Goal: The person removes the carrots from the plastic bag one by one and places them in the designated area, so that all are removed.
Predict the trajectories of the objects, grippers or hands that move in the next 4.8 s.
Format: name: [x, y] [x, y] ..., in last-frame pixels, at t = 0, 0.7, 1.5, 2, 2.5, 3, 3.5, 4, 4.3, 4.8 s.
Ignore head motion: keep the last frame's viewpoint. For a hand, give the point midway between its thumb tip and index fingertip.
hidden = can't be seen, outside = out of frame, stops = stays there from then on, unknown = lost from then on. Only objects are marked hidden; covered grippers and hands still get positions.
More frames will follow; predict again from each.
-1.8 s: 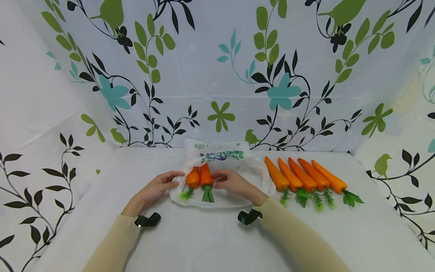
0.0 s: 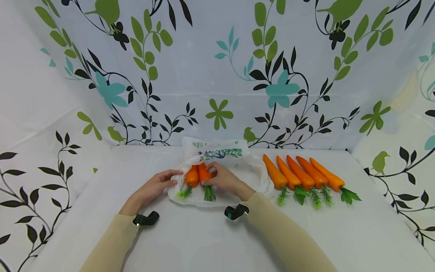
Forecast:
large orange carrot with dark green stalks: [204, 173] [204, 173] [205, 174] [212, 176] [220, 179] [236, 178] [255, 178] [276, 180] [293, 182] [315, 175]
right hand: [201, 177] [198, 175] [202, 176] [210, 178] [220, 182] [236, 181] [258, 182] [281, 183] [296, 184] [317, 178]

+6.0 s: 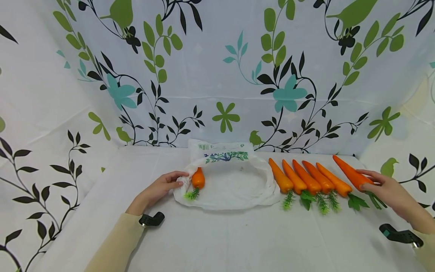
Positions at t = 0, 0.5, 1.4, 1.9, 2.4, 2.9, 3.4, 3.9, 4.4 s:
large orange carrot with dark green stalks: [353, 175] [348, 177] [342, 177] stops
right hand: [353, 176] [350, 180] [347, 181] [341, 175] [327, 174] [307, 178] [284, 180] [258, 183] [230, 185]

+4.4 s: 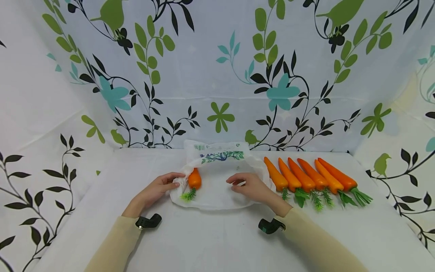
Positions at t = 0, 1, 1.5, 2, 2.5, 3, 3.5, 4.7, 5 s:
orange carrot with light green feathery leaves: [194, 178] [194, 178] [194, 178] [195, 178] [196, 178] [195, 180] [197, 181] [212, 181] [222, 181]
right hand: [226, 185] [199, 179] [191, 179] [190, 180] [192, 178] [190, 180] [191, 179] [214, 185] [224, 185]

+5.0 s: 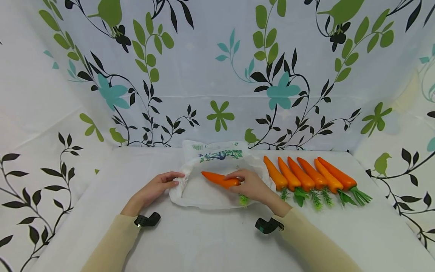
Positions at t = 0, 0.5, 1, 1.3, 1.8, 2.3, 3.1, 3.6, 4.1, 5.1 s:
orange carrot with light green feathery leaves: [221, 180] [242, 179] [263, 182] [276, 183] [306, 180] [335, 172] [360, 175] [352, 176] stops
left hand: [179, 179] [179, 179] [178, 179] [178, 180] [178, 180] [179, 179] [178, 180] [178, 179] [178, 179] [170, 175]
right hand: [223, 184] [246, 184] [269, 188] [282, 188] [312, 184] [339, 178] [365, 179] [358, 178] [357, 179] [348, 172]

